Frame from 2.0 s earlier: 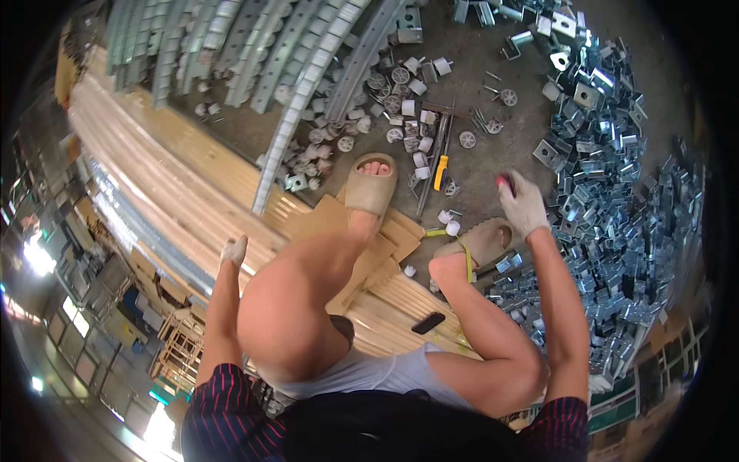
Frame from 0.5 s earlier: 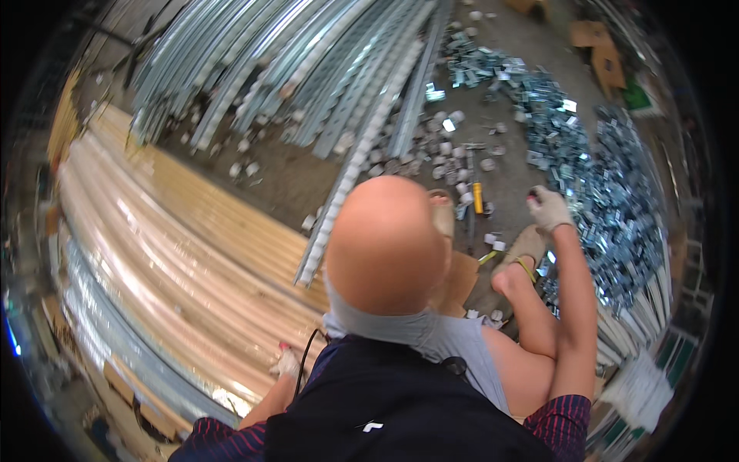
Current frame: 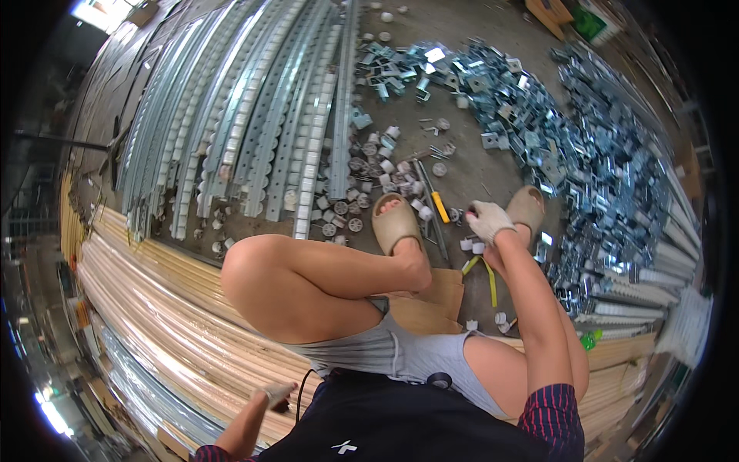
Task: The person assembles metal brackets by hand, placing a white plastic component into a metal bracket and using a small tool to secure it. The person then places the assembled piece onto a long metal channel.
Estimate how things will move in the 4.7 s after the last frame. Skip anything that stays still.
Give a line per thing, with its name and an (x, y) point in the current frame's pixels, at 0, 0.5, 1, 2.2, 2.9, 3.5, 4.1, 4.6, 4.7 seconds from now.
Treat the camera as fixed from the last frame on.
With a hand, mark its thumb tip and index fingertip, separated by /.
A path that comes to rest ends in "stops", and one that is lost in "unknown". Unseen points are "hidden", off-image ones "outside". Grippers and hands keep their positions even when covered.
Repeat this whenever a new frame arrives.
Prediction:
metal channel with white rollers: (314, 156) (320, 140) (350, 182) (379, 207) (415, 175) (413, 175) (413, 170) (381, 201) (383, 210)
yellow-handled screwdriver: (434, 195) (434, 195) (448, 190) (474, 155) (458, 164) (460, 180) (461, 182) (447, 188) (487, 173)
left hand: (295, 376)/(287, 390) (314, 273)/(299, 275) (304, 296)/(292, 294) (389, 180)/(364, 174) (426, 180)/(406, 167) stops
right hand: (468, 212)/(470, 209) (446, 212)/(454, 208) (446, 215)/(456, 212) (484, 179)/(479, 170) (456, 184)/(463, 183) (453, 202)/(457, 195) (455, 202)/(458, 197) (447, 206)/(449, 197) (463, 187)/(469, 182)

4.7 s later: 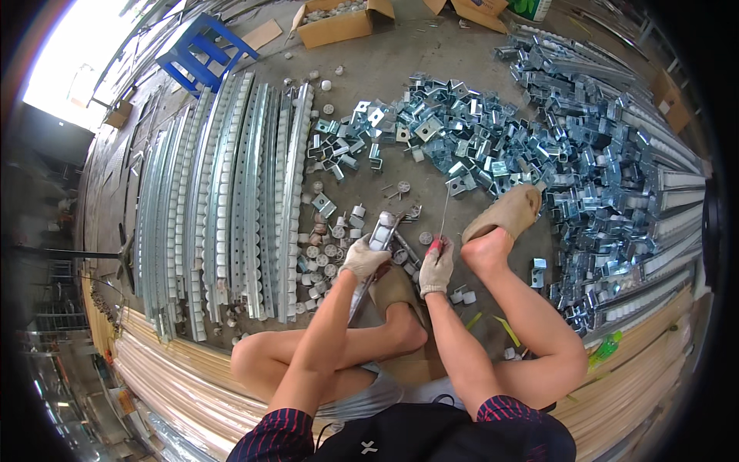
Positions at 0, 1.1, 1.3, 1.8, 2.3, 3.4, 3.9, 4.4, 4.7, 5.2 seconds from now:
metal channel with white rollers: (361, 286) (380, 251) (380, 250) (275, 275) (294, 339) (336, 355) (339, 356) (372, 312) stops
yellow-handled screwdriver: (441, 231) (396, 267) (397, 270) (446, 286) (441, 292) stops
left hand: (385, 253)/(373, 240) (395, 254)/(378, 240) (399, 254)/(378, 239) (318, 217)/(302, 217) (325, 297)/(311, 295) (376, 305)/(368, 286) (379, 309)/(371, 295) (380, 313)/(374, 294) (382, 312)/(375, 281) (384, 312)/(375, 283)
right hand: (427, 245)/(433, 237) (394, 279)/(401, 257) (401, 278)/(406, 253) (445, 288)/(454, 271) (479, 188)/(482, 177) (382, 255)/(385, 257) (390, 246)/(389, 254) (387, 254)/(386, 256) (391, 260)/(392, 265) (389, 252)/(384, 254)

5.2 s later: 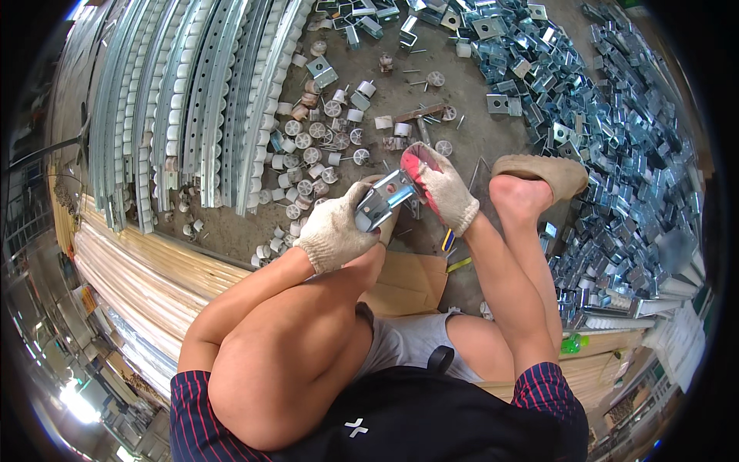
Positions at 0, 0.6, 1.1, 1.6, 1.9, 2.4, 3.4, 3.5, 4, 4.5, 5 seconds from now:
metal channel with white rollers: (363, 222) (364, 227) (364, 227) (297, 272) (295, 269) (307, 264) (301, 267) (302, 272) (305, 270) stops
metal-handled hammer: (424, 133) (424, 133) (424, 133) (424, 133) (431, 150) (422, 153) (494, 178) (517, 161) (492, 169) (494, 162) (450, 194)
shiny metal bracket: (391, 192) (390, 192) (389, 198) (384, 169) (376, 163) (382, 171) (381, 168) (381, 171) (384, 169) (374, 178) (369, 190)
left hand: (377, 231)/(373, 189) (374, 232)/(372, 193) (378, 231)/(378, 185) (369, 217)/(361, 171) (364, 214)/(354, 169) (368, 218)/(354, 170) (367, 216)/(355, 168) (369, 218)/(358, 170) (369, 215)/(360, 174) (371, 207)/(354, 168) (375, 212)/(351, 174)
right hand: (407, 155)/(397, 155) (403, 160)/(392, 153) (393, 161)/(390, 171) (432, 155)/(441, 155) (424, 166)/(442, 163) (411, 162)/(426, 164) (488, 175)/(481, 165) (499, 164)/(493, 150) (449, 195)/(438, 173) (466, 189)/(458, 164) (461, 192)/(451, 168)

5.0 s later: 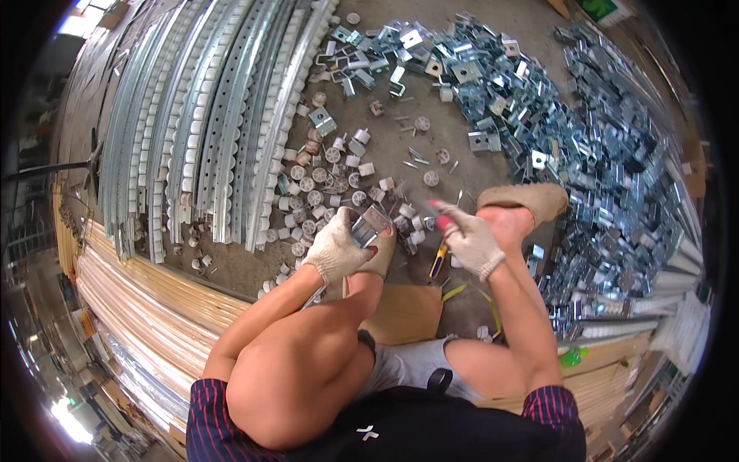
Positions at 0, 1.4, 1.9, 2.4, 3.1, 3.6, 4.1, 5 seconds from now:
metal channel with white rollers: (314, 298) (266, 278) (130, 278) (311, 216) (302, 269) (340, 224) (317, 268) (321, 276)
shiny metal bracket: (368, 226) (334, 209) (241, 277) hidden hidden hidden hidden hidden
left hand: (374, 246)/(352, 213) (277, 299)/(266, 292) (100, 255)/(93, 252) (272, 303)/(264, 288) (298, 334)/(284, 310) (352, 239)/(328, 218) (356, 243)/(334, 223) (388, 224)/(367, 212)
right hand: (450, 225)/(440, 203) (497, 158)/(494, 139) (500, 139)/(500, 126) (500, 139)/(499, 136) (478, 118)/(488, 99) (483, 135)/(491, 135) (430, 106)/(430, 91) (430, 193)/(416, 196)

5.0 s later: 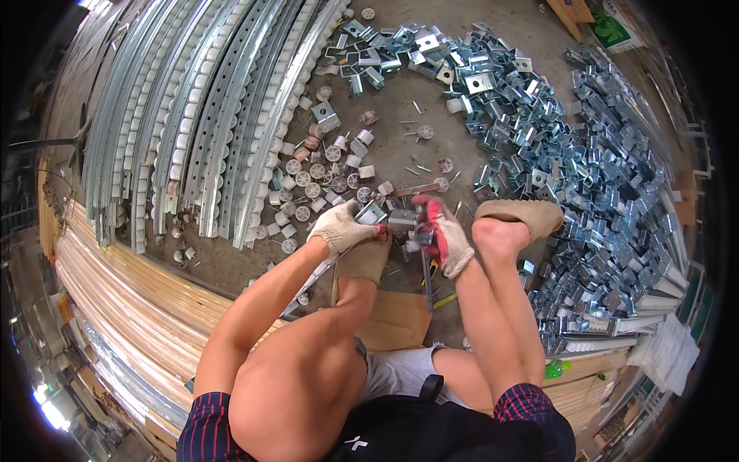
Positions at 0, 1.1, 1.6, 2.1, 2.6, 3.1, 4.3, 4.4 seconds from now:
metal channel with white rollers: (309, 281) (313, 300) (313, 304) (325, 306) (317, 308) (379, 257) (307, 307) (307, 301)
metal-handled hammer: (425, 254) (425, 254) (425, 254) (425, 254) (425, 254) (425, 254) (494, 215) (504, 204)
shiny metal bracket: (404, 222) (410, 238) (402, 227) (403, 229) (398, 229) (399, 236) (395, 211) (392, 209)
left hand: (383, 232)/(360, 217) (389, 252)/(370, 230) (390, 261)/(378, 235) (385, 263)/(382, 232) (386, 269)/(382, 229) (391, 264)/(389, 231) (378, 246)/(368, 218) (378, 243)/(367, 216)
right hand: (429, 204)/(413, 206) (421, 228)/(419, 231) (416, 200)/(409, 211) (419, 197)/(404, 206) (411, 197)/(401, 198) (408, 210)/(407, 213) (485, 228)/(476, 223) (491, 223)/(481, 221)

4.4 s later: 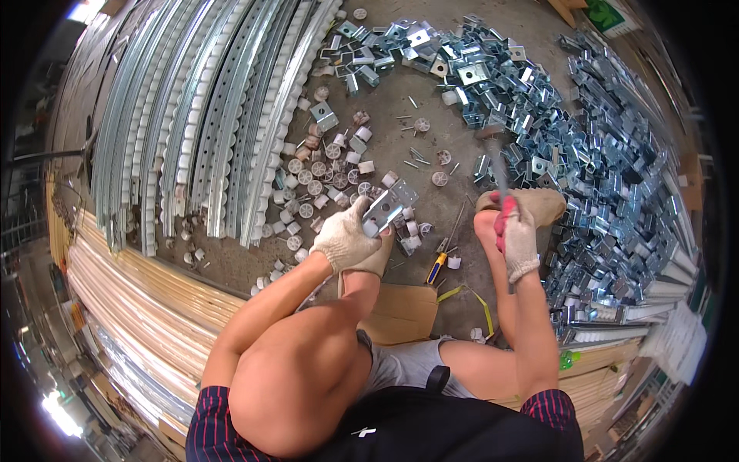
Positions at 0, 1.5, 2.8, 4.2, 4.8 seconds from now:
metal channel with white rollers: (312, 295) (306, 303) (359, 115) hidden hidden
metal-handled hammer: (502, 191) (458, 220) (439, 213) stops
shiny metal bracket: (393, 202) (363, 224) (450, 279) hidden hidden
metal channel with white rollers: (281, 113) (281, 113) hidden (295, 89) (293, 74)
left hand: (380, 236)/(368, 210) (368, 242)/(345, 204) (357, 205)/(391, 164) (278, 184)/(251, 175) (279, 164)/(264, 165)
right hand: (492, 212)/(482, 210) (453, 238)/(452, 227) (442, 309)/(450, 271) (591, 230)/(592, 219) (462, 232)/(463, 222)

